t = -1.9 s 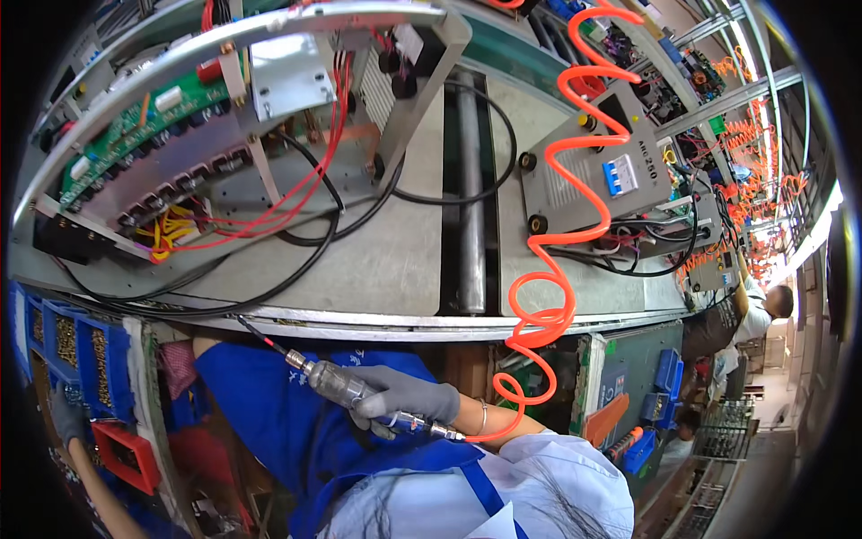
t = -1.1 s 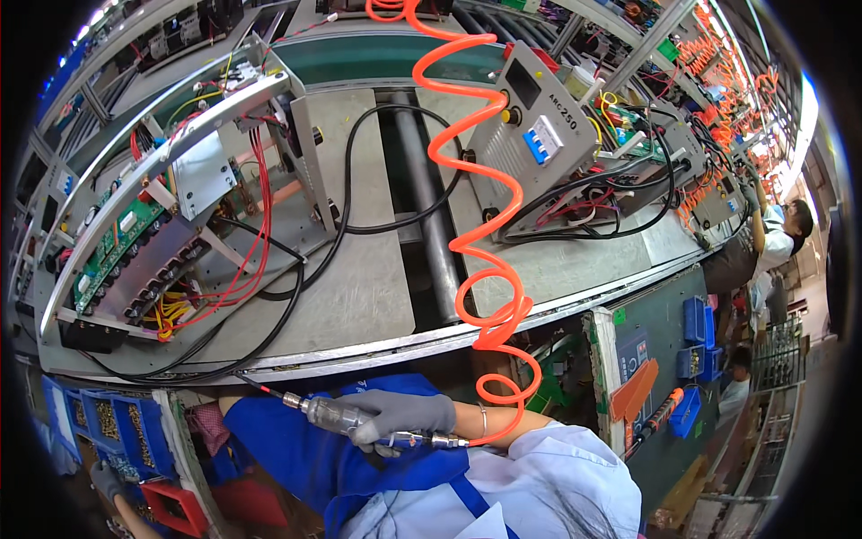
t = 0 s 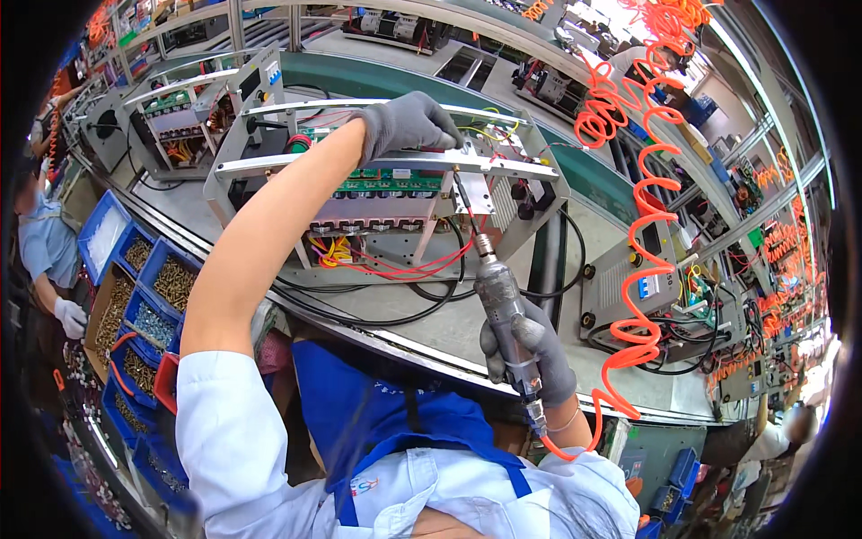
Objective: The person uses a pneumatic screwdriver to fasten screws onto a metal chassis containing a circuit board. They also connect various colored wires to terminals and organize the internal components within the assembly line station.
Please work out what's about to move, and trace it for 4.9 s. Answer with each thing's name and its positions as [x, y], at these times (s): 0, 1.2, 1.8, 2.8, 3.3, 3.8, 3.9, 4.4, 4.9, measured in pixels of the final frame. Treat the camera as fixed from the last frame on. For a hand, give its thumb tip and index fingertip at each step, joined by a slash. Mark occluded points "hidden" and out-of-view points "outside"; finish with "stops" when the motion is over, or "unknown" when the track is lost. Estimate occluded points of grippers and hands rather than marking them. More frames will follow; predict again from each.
pneumatic screwdriver: [504, 310] [499, 302] [501, 311] [502, 314] [493, 315] [488, 309] [483, 309] [488, 304] [481, 313]
left hand: [450, 143]/[457, 143] [444, 157]/[455, 152] [442, 158]/[463, 152] [423, 158]/[442, 155] [433, 156]/[449, 155] [432, 158]/[449, 156] [433, 160]/[448, 156] [445, 160]/[460, 154] [426, 158]/[445, 157]
right hand: [522, 324]/[489, 301] [525, 316]/[485, 296] [527, 331]/[487, 307] [523, 339]/[483, 313] [511, 334]/[478, 307] [478, 338]/[476, 300] [465, 337]/[475, 289] [468, 335]/[480, 287] [466, 337]/[471, 288]

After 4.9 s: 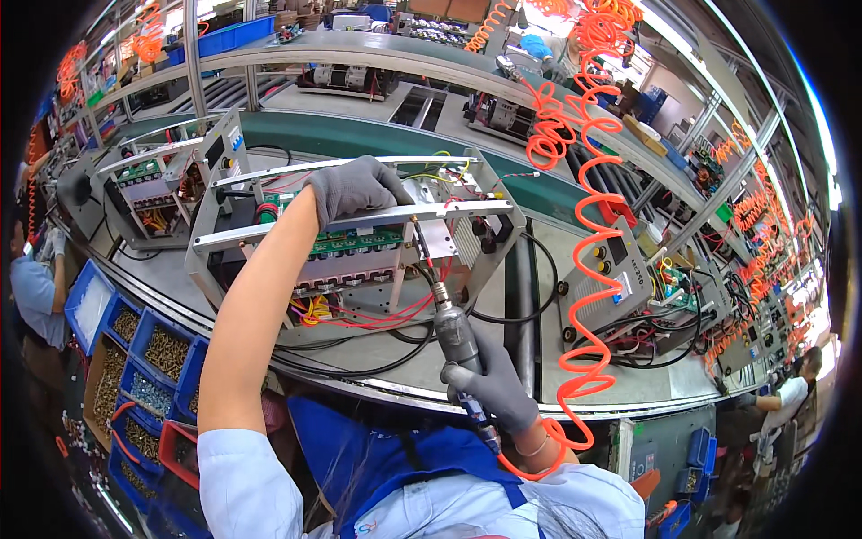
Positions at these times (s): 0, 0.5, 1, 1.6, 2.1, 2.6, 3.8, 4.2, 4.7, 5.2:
pneumatic screwdriver: [459, 349] [454, 343] [454, 350] [448, 366] [457, 384] [462, 387] [468, 345] [460, 348] [458, 353] [453, 352]
left hand: [387, 211]/[404, 207] [382, 210]/[398, 205] [377, 210]/[394, 205] [376, 210]/[389, 205] [364, 205]/[372, 204] [374, 211]/[383, 208] [391, 208]/[409, 203] [388, 207]/[403, 202] [377, 205]/[390, 201] [382, 209]/[391, 204]
right hand: [448, 374]/[447, 328] [441, 371]/[449, 320] [448, 380]/[441, 334] [452, 393]/[427, 356] [464, 404]/[435, 386] [469, 402]/[439, 384] [470, 366]/[455, 340] [449, 369]/[445, 335] [489, 331]/[443, 343] [482, 329]/[433, 331]

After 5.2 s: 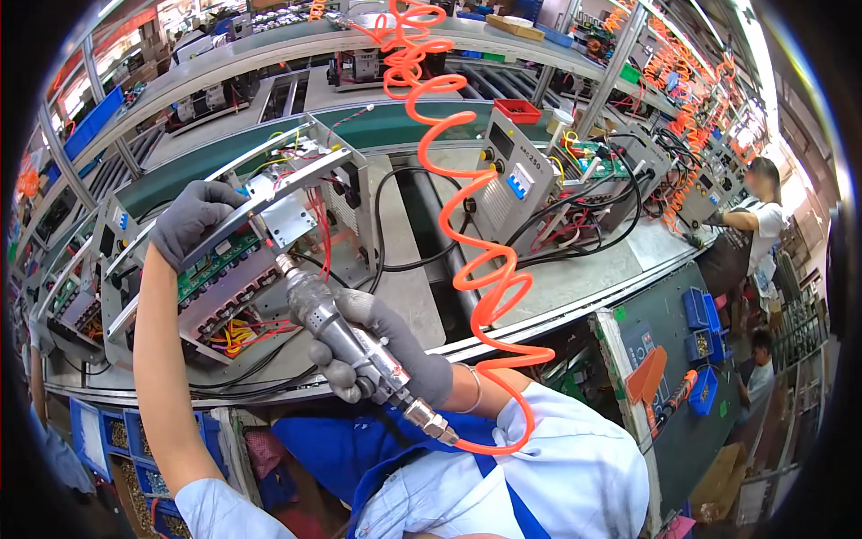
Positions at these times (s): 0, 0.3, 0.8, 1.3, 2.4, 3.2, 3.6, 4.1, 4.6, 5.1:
pneumatic screwdriver: [334, 327] [346, 322] [314, 378] [243, 403] [258, 403] [280, 395] [291, 392] [274, 408] [254, 409] [254, 420]
left hand: [233, 218]/[243, 207] [235, 209]/[245, 199] [144, 189]/[162, 186] [126, 247]/[137, 234] [158, 290]/[166, 278] [157, 294]/[165, 282] [147, 295]/[156, 284] [155, 290]/[162, 277] [157, 287]/[164, 277] [160, 282]/[166, 272]
right hand: [351, 292]/[307, 314] [360, 287]/[323, 315] [325, 374]/[309, 384] [246, 410]/[256, 415] [264, 411]/[276, 425] [291, 400]/[290, 412] [299, 394]/[293, 410] [281, 416]/[270, 415] [261, 422]/[265, 425] [257, 439]/[262, 427]

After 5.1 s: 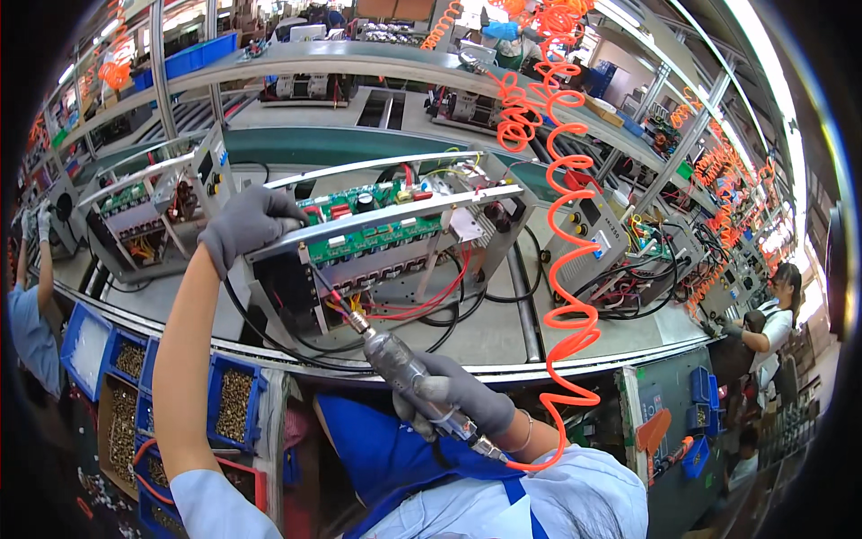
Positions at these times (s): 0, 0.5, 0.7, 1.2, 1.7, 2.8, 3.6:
pneumatic screwdriver: [404, 373] [403, 369] [405, 364] [404, 370] [397, 364] [388, 357] [394, 363]
right hand: [422, 385]/[393, 385] [420, 381]/[386, 369] [422, 372]/[392, 368] [422, 388]/[395, 374] [414, 374]/[386, 360] [406, 365]/[376, 354] [407, 378]/[383, 360]

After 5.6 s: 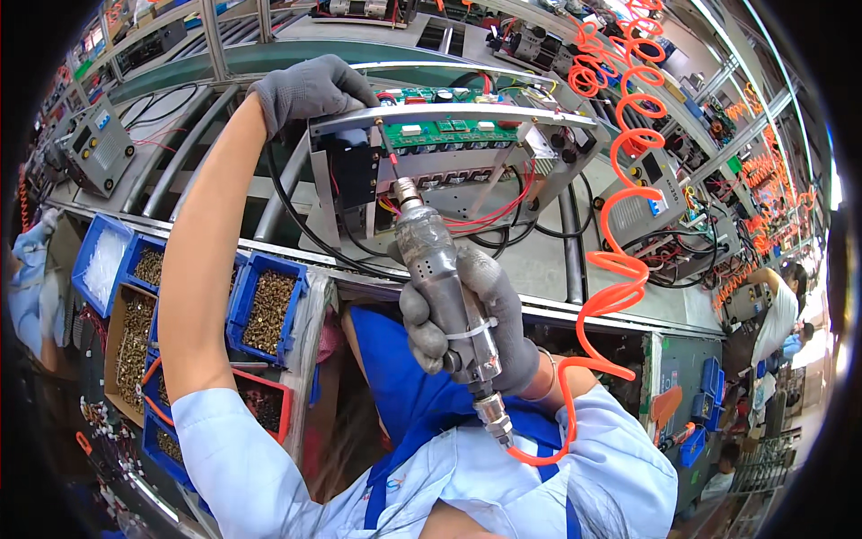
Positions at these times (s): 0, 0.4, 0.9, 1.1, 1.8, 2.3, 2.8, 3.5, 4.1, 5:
pneumatic screwdriver: [439, 276] [443, 275] [453, 262] [452, 263] [450, 262] [449, 264] [444, 274] [436, 267] [424, 268] [546, 295]
small metal wrench: hidden hidden [238, 372] [245, 378] [242, 375] [207, 397] [134, 285] [348, 33] [355, 50] [149, 302]
left hand: [359, 114]/[370, 109] [360, 114]/[370, 106] [237, 175]/[217, 148] [228, 345]/[222, 336] [220, 367]/[225, 360] [206, 390]/[203, 382] [137, 300]/[128, 267] [352, 92]/[358, 86] [358, 95]/[353, 90] [174, 297]/[175, 308]
right hand: [469, 248]/[420, 287] [491, 237]/[412, 260] [505, 208]/[415, 233] [500, 208]/[415, 232] [499, 203]/[411, 229] [498, 213]/[411, 240] [475, 226]/[407, 236] [460, 236]/[406, 258] [446, 238]/[405, 273] [586, 288]/[502, 284]

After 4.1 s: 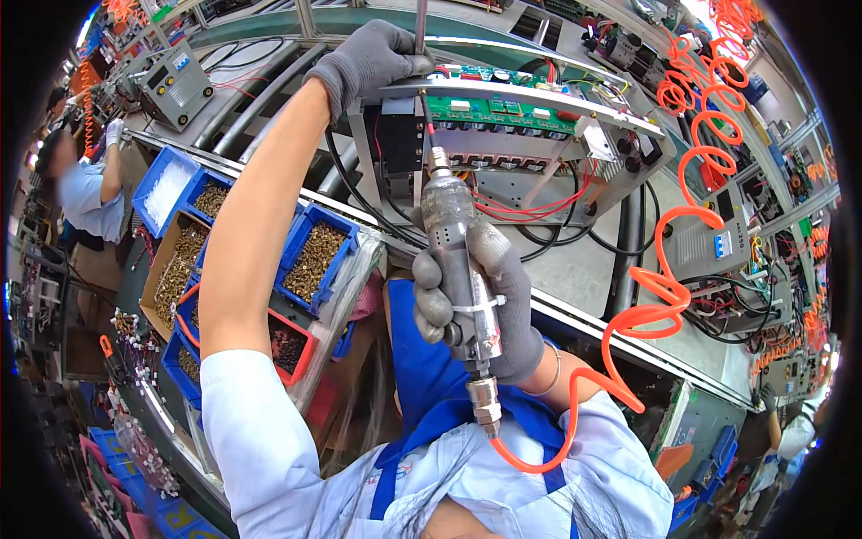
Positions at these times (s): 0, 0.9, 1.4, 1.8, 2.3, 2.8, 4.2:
pneumatic screwdriver: [455, 249] [578, 308] [640, 287] [675, 295] [652, 305] [649, 327] [651, 388]
metal chassis with top rails: [498, 132] [498, 132] [498, 132] [480, 118] [384, 86] [259, 80] [378, 73]
open metal chassis with circuit board: [721, 263] [721, 263] [721, 263] [721, 263] [721, 263] [721, 263] [653, 213]
small metal wrench: [420, 27] [195, 230] hidden hidden hidden hidden hidden
grey pallet board: [525, 249] [525, 249] [525, 249] [558, 238] [475, 176] [337, 121] [442, 150]
grey pallet board: [690, 337] [690, 337] [690, 337] [690, 337] [690, 337] [690, 337] [601, 294]
black power cable: [734, 340] [734, 340] [734, 340] [734, 340] [734, 340] [734, 340] [617, 272]
left hand: [431, 70]/[428, 65] [226, 231]/[225, 241] [544, 163]/[542, 95] [614, 138]/[606, 111] [425, 53]/[420, 28] [265, 40]/[263, 26] [559, 217]/[550, 199]
right hand: [483, 224]/[435, 250] [619, 312]/[539, 286] [673, 303]/[613, 267] [700, 315]/[655, 273] [683, 321]/[628, 288] [668, 337]/[626, 321] [672, 399]/[638, 372]

